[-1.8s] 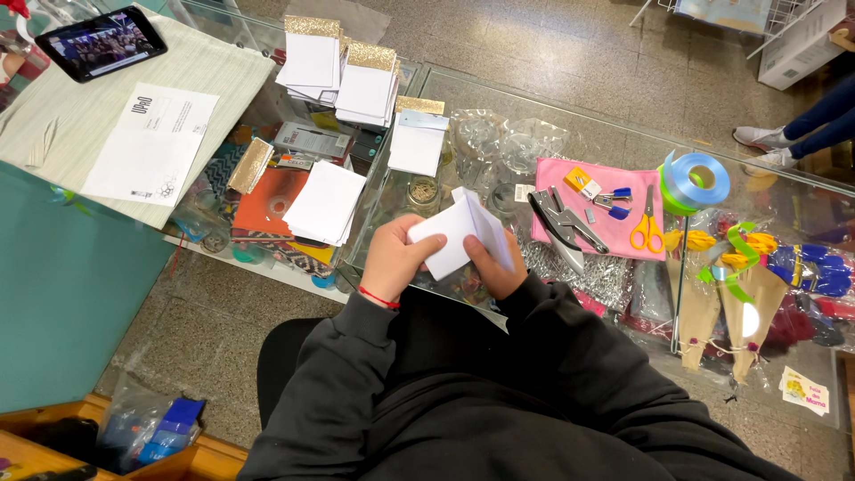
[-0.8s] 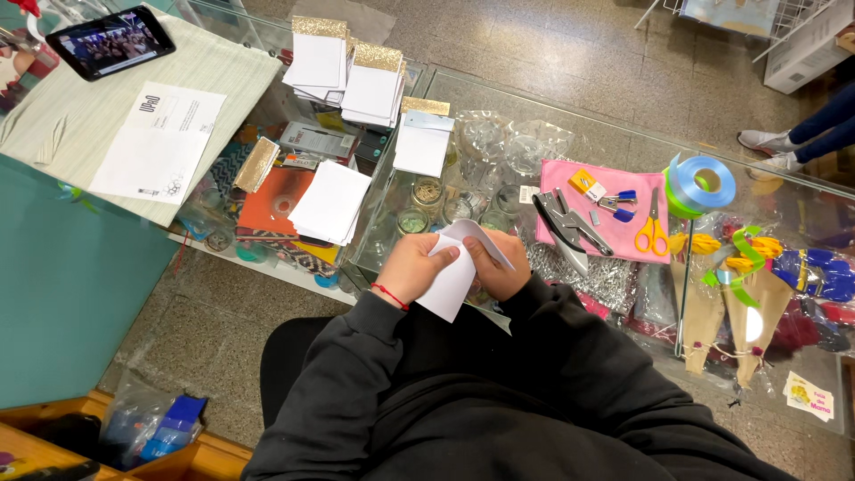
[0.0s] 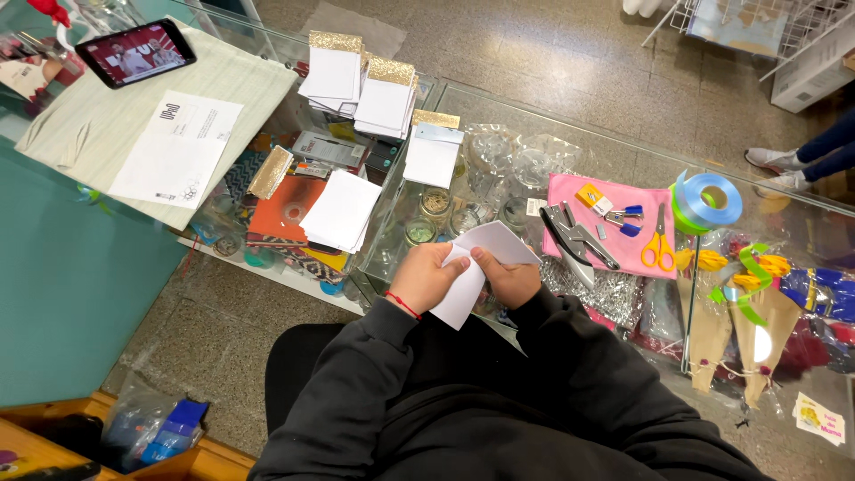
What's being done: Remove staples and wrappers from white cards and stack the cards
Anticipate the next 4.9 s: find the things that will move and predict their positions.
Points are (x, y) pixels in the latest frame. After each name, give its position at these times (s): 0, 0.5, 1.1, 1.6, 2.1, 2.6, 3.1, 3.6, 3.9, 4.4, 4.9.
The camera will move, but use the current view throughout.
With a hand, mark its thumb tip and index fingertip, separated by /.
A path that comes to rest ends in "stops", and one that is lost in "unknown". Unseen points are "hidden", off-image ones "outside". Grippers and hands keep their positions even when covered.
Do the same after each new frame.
white cards (first bunch): (458, 294) (457, 292) (458, 292) (450, 279) (354, 210) (355, 206) (343, 209) stops
white cards (second bunch): (504, 244) (504, 242) (506, 239) (512, 224) (513, 218) (508, 218) (490, 254) (457, 277) (452, 275) (454, 283) (453, 285)
left hand: (466, 259)/(456, 267) (467, 261)/(455, 269) (467, 262)/(454, 270) (463, 259)/(455, 259) (357, 192)/(345, 172) (351, 190)/(333, 169) (454, 223)/(467, 258) (460, 247)/(457, 250) (457, 243)/(453, 247) (465, 248)/(459, 255) (464, 244)/(455, 259)
right hand: (470, 243)/(477, 253) (471, 244)/(478, 247) (472, 244)/(481, 246) (479, 236)/(488, 227) (471, 237)/(490, 225) (472, 232)/(486, 231) (475, 252)/(469, 231) (482, 247)/(463, 229) (492, 240)/(472, 228) (467, 248)/(470, 247) (467, 249)/(470, 250)

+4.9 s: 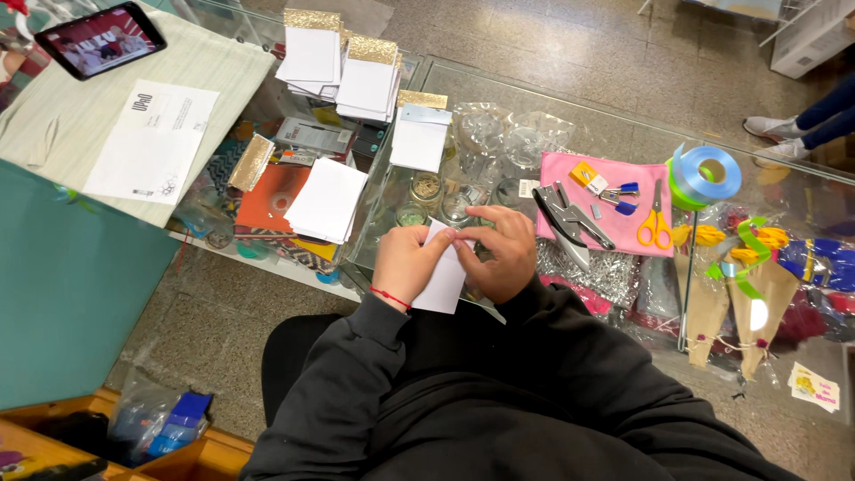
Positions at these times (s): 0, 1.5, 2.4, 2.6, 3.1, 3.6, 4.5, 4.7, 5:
white cards (second bunch): (442, 274) (442, 271) (415, 245) (419, 243) (421, 236) (421, 236) (376, 196) (327, 201) (321, 195)
pink-dotted paper wrapper: (445, 235) (447, 237) (413, 210) (421, 210) (261, 152) (246, 156) (252, 162) stops
left hand: (453, 232)/(444, 247) (450, 244)/(436, 257) (402, 211)/(399, 209) (405, 205)/(408, 209) (249, 162)/(217, 153) (228, 159)/(220, 163) (367, 187)/(365, 173) (317, 191)/(315, 175) (365, 199)/(306, 147)
right hand: (455, 237)/(458, 238) (457, 240)/(464, 243) (463, 241)/(465, 243) (453, 257)/(447, 248) (455, 258)/(443, 239) (453, 257)/(441, 239) (461, 243)/(470, 193) (483, 230)/(496, 182) (477, 231)/(486, 186)

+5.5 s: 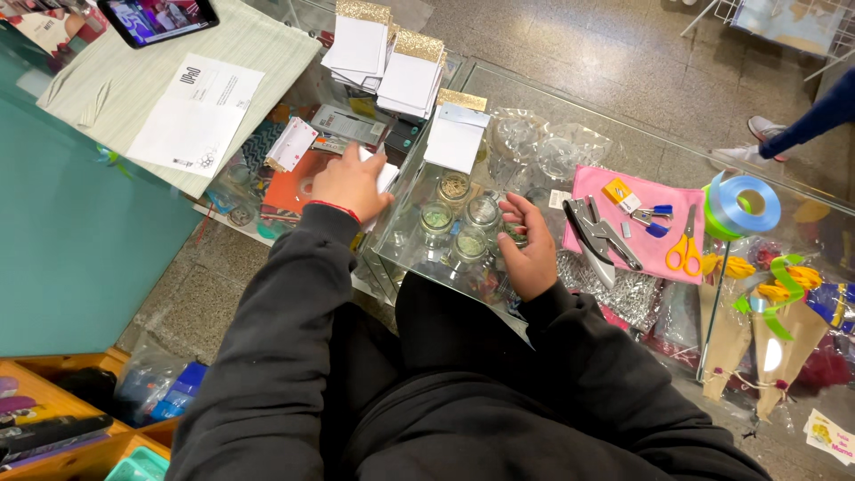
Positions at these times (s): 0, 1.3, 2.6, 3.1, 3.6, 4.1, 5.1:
white cards (third bunch): hidden hidden (484, 229) (462, 278) (467, 280) (464, 280) (466, 238)
white cards (fourth bunch): (453, 144) (472, 162) (530, 227) (511, 233) (520, 229) (520, 228) (537, 209)
left hand: (389, 198)/(380, 160) (444, 150)/(443, 149) (466, 224)/(464, 223) (474, 243)/(472, 252) (480, 252)/(474, 265) (476, 252)/(470, 265) (463, 233)/(467, 227)
right hand: (501, 238)/(509, 196) (497, 241)/(495, 207) (500, 236)/(516, 192) (480, 250)/(483, 236) (481, 233)/(489, 233) (483, 233)/(491, 232) (511, 217)/(516, 213)

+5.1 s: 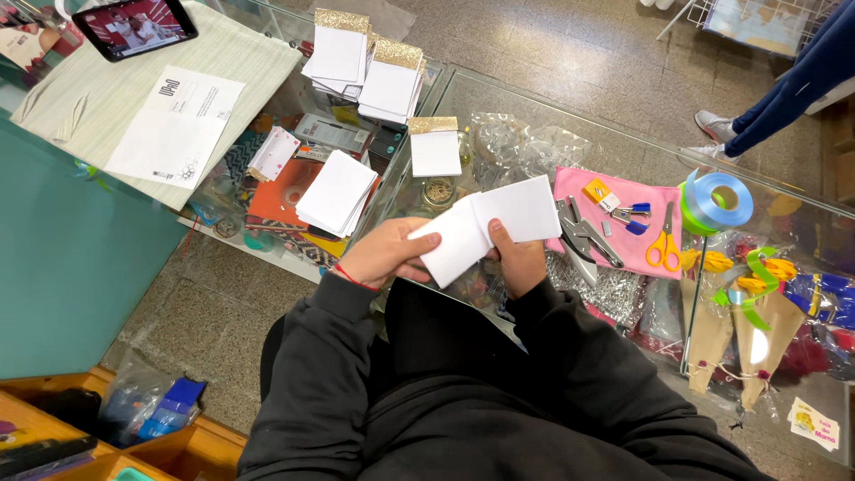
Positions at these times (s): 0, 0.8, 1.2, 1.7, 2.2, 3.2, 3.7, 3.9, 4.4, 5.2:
white cards (third bunch): (450, 242) (458, 229) (452, 282) (447, 275) (453, 229) (464, 222) (459, 256) (453, 273) (450, 282) (468, 260)
white cards (fourth bunch): (518, 211) (502, 221) (491, 242) (506, 217) (514, 212) (506, 217) (509, 221) (493, 239) (500, 231) (485, 230)
left hand: (446, 237)/(451, 232) (443, 231)/(446, 227) (458, 248)/(450, 256) (451, 243)/(441, 259) (444, 230)/(447, 238) (454, 221)/(454, 228) (446, 242)/(442, 233) (459, 242)/(449, 246) (462, 247)/(453, 255) (453, 249)/(440, 200)
right hand: (494, 220)/(499, 216) (473, 239)/(479, 244) (466, 244)/(466, 249) (478, 221)/(482, 226) (488, 226)/(487, 218) (460, 262)/(467, 233) (480, 234)/(490, 225) (471, 239)/(466, 222) (479, 240)/(479, 235) (469, 246)/(483, 213)

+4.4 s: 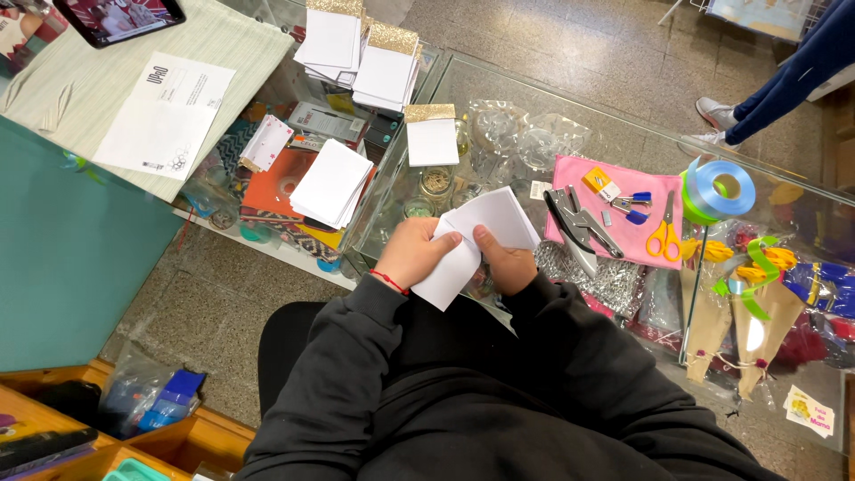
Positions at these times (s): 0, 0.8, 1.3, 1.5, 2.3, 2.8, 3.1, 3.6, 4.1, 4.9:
white cards (third bunch): (448, 273) (468, 250) (343, 172) (351, 164) (329, 181) stops
white cards (fourth bunch): (498, 220) (483, 220) (458, 239) (458, 238) (446, 209) (454, 252) (455, 257) (462, 254) (466, 254) (466, 244)
pale blue paper wrapper: hidden hidden (493, 207) (494, 206) (460, 190) (467, 220) (465, 220) (476, 215) (481, 211) (473, 207)
left hand: (460, 238)/(451, 245) (450, 240)/(437, 190) (314, 170)/(303, 152) (331, 174)/(325, 157) (445, 209)/(452, 197) (454, 222)/(456, 224) (455, 221)/(455, 226) (468, 225)/(470, 225) (468, 229)/(475, 223) (472, 221)/(476, 220)
right hand: (477, 230)/(478, 225) (467, 237)/(482, 202) (490, 216)/(500, 186) (493, 215)/(501, 186) (478, 231)/(481, 203) (481, 226)/(485, 210) (481, 227)/(490, 217) (477, 229)/(483, 227) (478, 224)/(485, 222) (475, 218)/(484, 217)

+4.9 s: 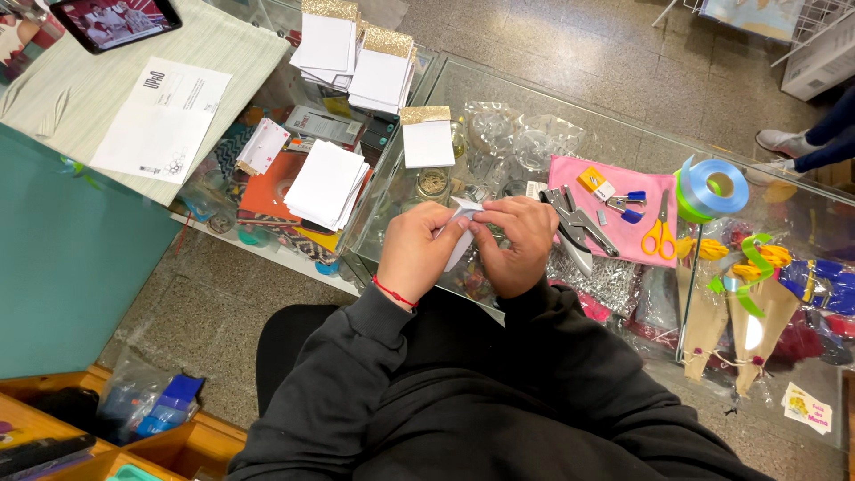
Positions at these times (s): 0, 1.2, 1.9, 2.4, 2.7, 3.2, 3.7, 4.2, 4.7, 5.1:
white cards (fourth bunch): (460, 244) (413, 259) (380, 243) (254, 220) (215, 210) (238, 200) stops
pale blue paper wrapper: (466, 208) (449, 214) (418, 200) (265, 176) (235, 182) (245, 139) (265, 133) (260, 143) stops
left hand: (465, 222)/(469, 221) (446, 213)/(441, 223) (397, 195)/(398, 206) (256, 186)/(249, 178) (229, 189)/(178, 179) (232, 142)/(224, 145) (266, 145)/(247, 133) (352, 177)/(306, 138) (365, 191)/(345, 135) (368, 176)/(348, 153)
right hand: (468, 219)/(477, 218) (469, 215)/(475, 220) (446, 233)/(439, 225) (372, 204)/(375, 196) (340, 197)/(368, 164) (360, 224)/(375, 182) (362, 220)/(379, 179) (355, 215)/(354, 202) (381, 210)/(377, 200) (380, 210)/(371, 201)

